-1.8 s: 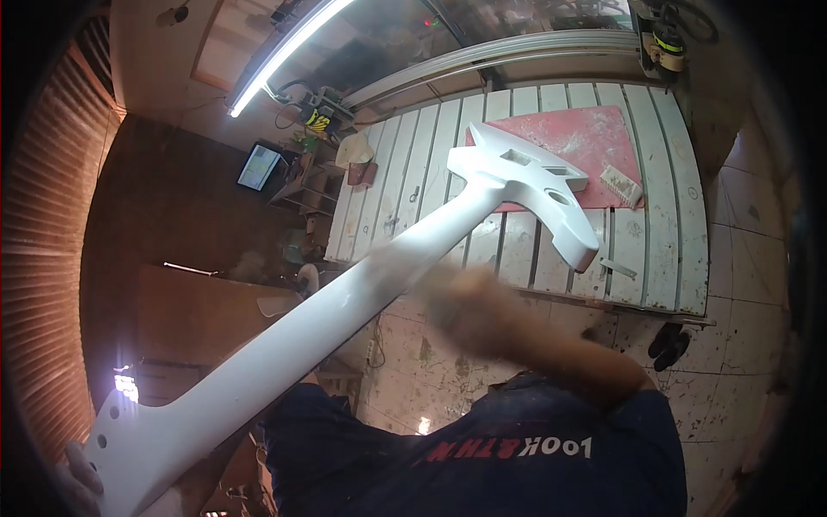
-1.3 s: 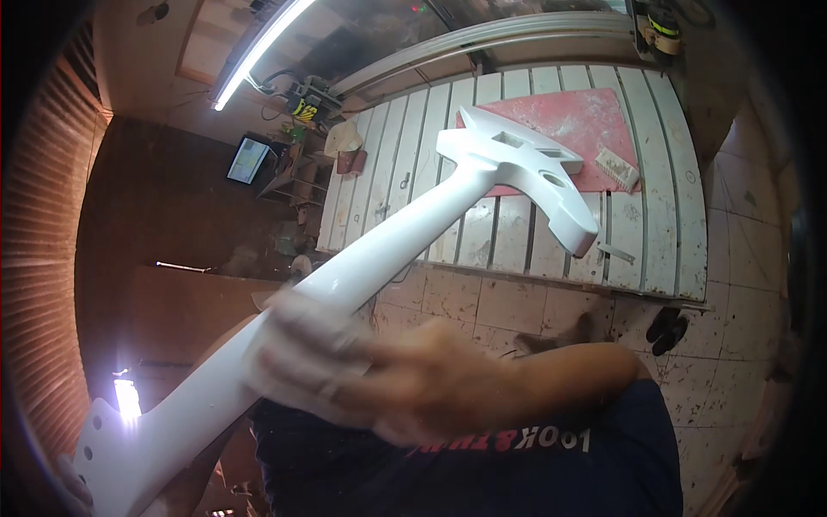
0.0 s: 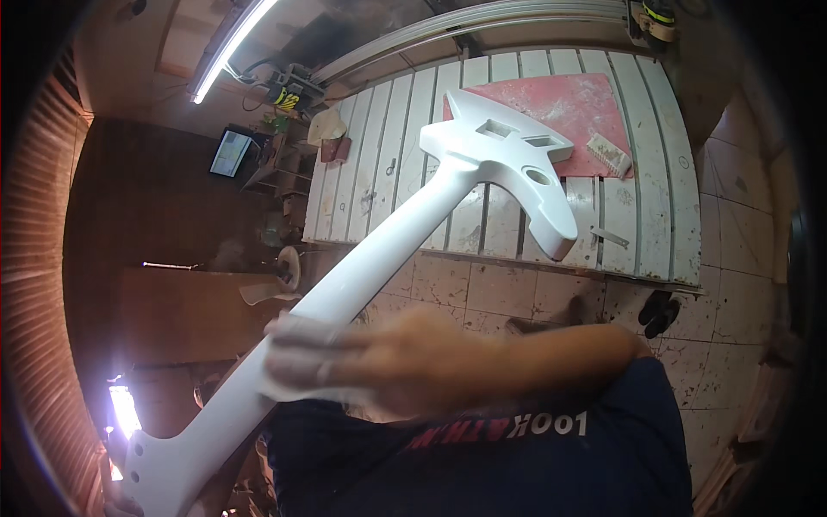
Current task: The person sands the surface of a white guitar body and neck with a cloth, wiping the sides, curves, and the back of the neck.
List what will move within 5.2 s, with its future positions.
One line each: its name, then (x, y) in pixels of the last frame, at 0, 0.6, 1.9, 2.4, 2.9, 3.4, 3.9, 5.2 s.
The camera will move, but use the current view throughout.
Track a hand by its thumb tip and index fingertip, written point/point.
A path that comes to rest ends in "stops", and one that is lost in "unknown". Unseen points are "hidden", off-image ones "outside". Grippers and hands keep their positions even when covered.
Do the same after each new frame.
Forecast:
white guitar body with neck: (442, 193) (443, 194) (423, 223) (406, 236) (366, 253) (389, 244) (374, 265) (380, 272)
pale sanding cloth: (300, 364) (305, 368) (380, 295) (376, 316) (349, 362) (338, 369) (366, 320) (432, 232)
left hand: (481, 133)/(487, 125) (486, 150)/(481, 131) (471, 249)/(463, 217) (455, 269)/(445, 237) (258, 498)/(223, 482) outside/(208, 512) outside/(242, 510) (276, 494)/(260, 482)
right hand: (364, 357)/(310, 335) (385, 348)/(326, 337) (417, 352)/(355, 322) (419, 357)/(362, 334) (398, 357)/(346, 345) (393, 370)/(334, 355) (406, 350)/(353, 335) (457, 248)/(416, 240)

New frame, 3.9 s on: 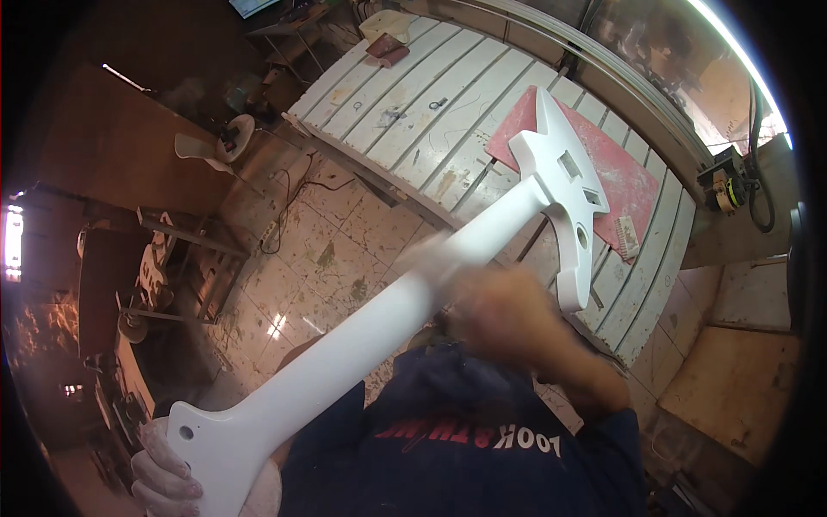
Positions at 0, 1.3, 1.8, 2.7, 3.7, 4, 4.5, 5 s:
white guitar body with neck: (510, 215) (471, 216) (460, 216) (465, 198) (476, 188) (490, 195) (511, 199) (496, 189)
pale sanding cloth: (430, 262) (507, 204) (513, 205) (400, 254) (460, 208) (438, 226) (473, 215) (508, 269)
left hand: outside (213, 481)/(187, 460) (214, 470)/(191, 449) (199, 453)/(176, 431) (175, 416)/(149, 391) (170, 433)/(134, 405) (163, 441)/(114, 411) (144, 353)/(132, 288)
right hand: (457, 320)/(411, 275) (519, 234)/(487, 200) (528, 225)/(504, 189) (434, 283)/(391, 251) (430, 279)/(415, 234) (417, 260)/(413, 236) (439, 233)/(455, 209) (505, 268)/(508, 255)

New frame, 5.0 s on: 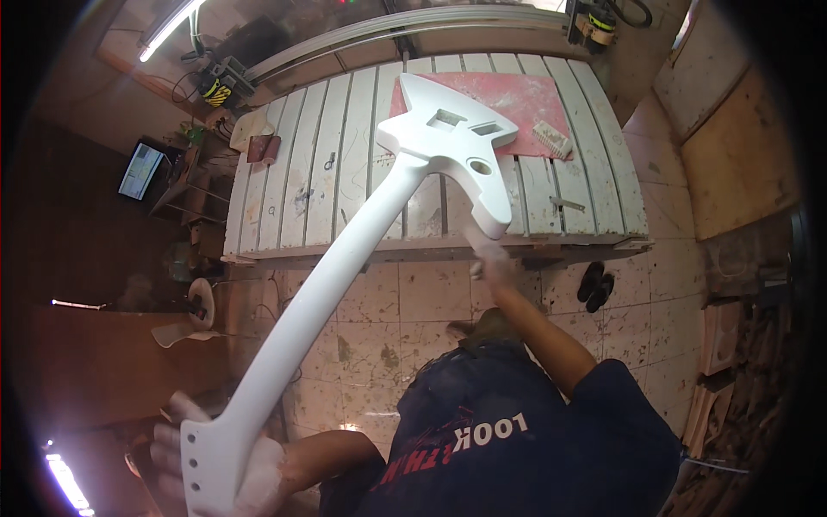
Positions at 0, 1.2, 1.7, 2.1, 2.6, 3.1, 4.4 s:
white guitar body with neck: (397, 187) (506, 69) (498, 74) (490, 55) (445, 59) (428, 73) (441, 72)
pale sanding cloth: (481, 246) hidden hidden (511, 70) (393, 131) (405, 123) (490, 85)
right hand: (477, 247)/(471, 235) (481, 148)/(464, 146) (491, 155)/(472, 150) (526, 92)/(514, 61) (431, 162)/(390, 123) (418, 188)/(366, 150) (497, 115)/(461, 84)

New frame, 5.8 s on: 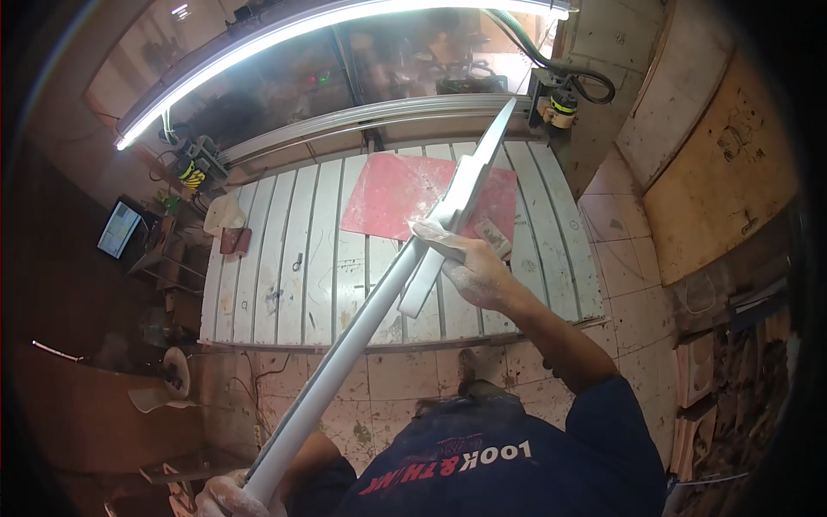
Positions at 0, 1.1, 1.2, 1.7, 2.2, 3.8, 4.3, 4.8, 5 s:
white guitar body with neck: (412, 255) (420, 233) (414, 241) (424, 231) (434, 226) hidden hidden (437, 240) (434, 246)
pale sanding cloth: (433, 240) (434, 215) (424, 229) (438, 220) (448, 213) (501, 206) (474, 238) (486, 218) (499, 198)
right hand: (456, 240)/(427, 214) (450, 242)/(432, 208) (440, 243)/(425, 213) (440, 241)/(432, 214) (446, 238)/(434, 208) (529, 216)/(505, 184) (502, 239)/(474, 204) (505, 225)/(476, 184) (515, 204)/(491, 163)

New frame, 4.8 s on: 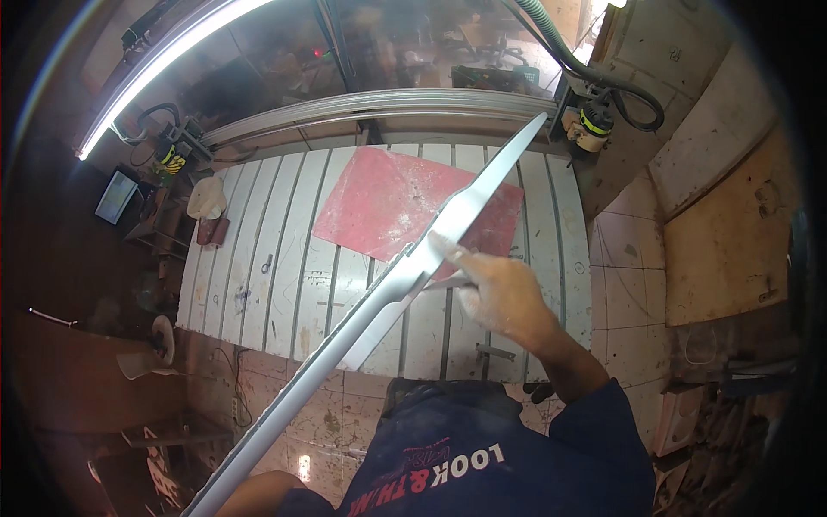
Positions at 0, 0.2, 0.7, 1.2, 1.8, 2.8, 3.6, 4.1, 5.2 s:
white guitar body with neck: (388, 290) (389, 289) (380, 294) (383, 298) (392, 289) (386, 289) (354, 325) (353, 315) (354, 315)
pale sanding cloth: (442, 284) (467, 255) (426, 310) (401, 321) (505, 226) (448, 209) (442, 247) (439, 243) (435, 233)
right hand: (468, 293)/(435, 238) (489, 265)/(465, 206) (453, 318)/(415, 260) (435, 320)/(401, 256) (503, 246)/(502, 226) (458, 218)/(455, 183) (437, 252)/(439, 232) (433, 250)/(430, 236) (436, 240)/(436, 228)

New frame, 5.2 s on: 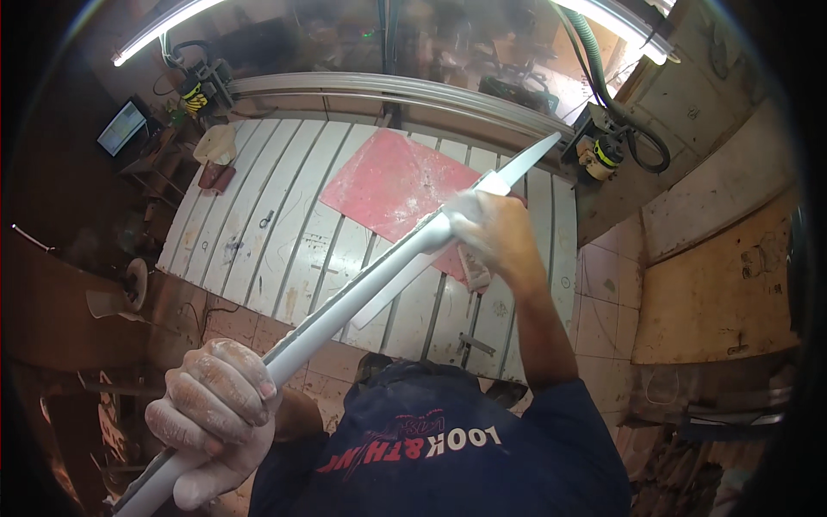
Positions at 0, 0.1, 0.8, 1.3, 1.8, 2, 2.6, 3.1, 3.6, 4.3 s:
white guitar body with neck: (416, 244) (417, 247) (423, 257) (434, 253) (452, 244) (432, 240) (428, 239) (421, 231) (431, 240) (412, 244)
pale sanding cloth: (463, 209) (491, 222) (479, 222) (482, 226) (489, 224) (483, 229) (479, 218) (475, 213) (479, 214) (493, 244)
left hand: (198, 514)/(215, 447) (197, 513)/(216, 448) outside/(234, 472) outside/(238, 474) outside/(245, 473) outside/(230, 475) outside/(219, 456) (184, 504)/(203, 435) outside/(218, 446) (170, 486)/(199, 423)
right hand: (464, 216)/(463, 206) (479, 227)/(476, 215) (471, 222)/(472, 209) (472, 228)/(475, 219) (477, 226)/(484, 220) (470, 223)/(484, 220) (472, 215)/(477, 206) (465, 217)/(467, 213) (475, 211)/(479, 206) (485, 248)/(488, 243)

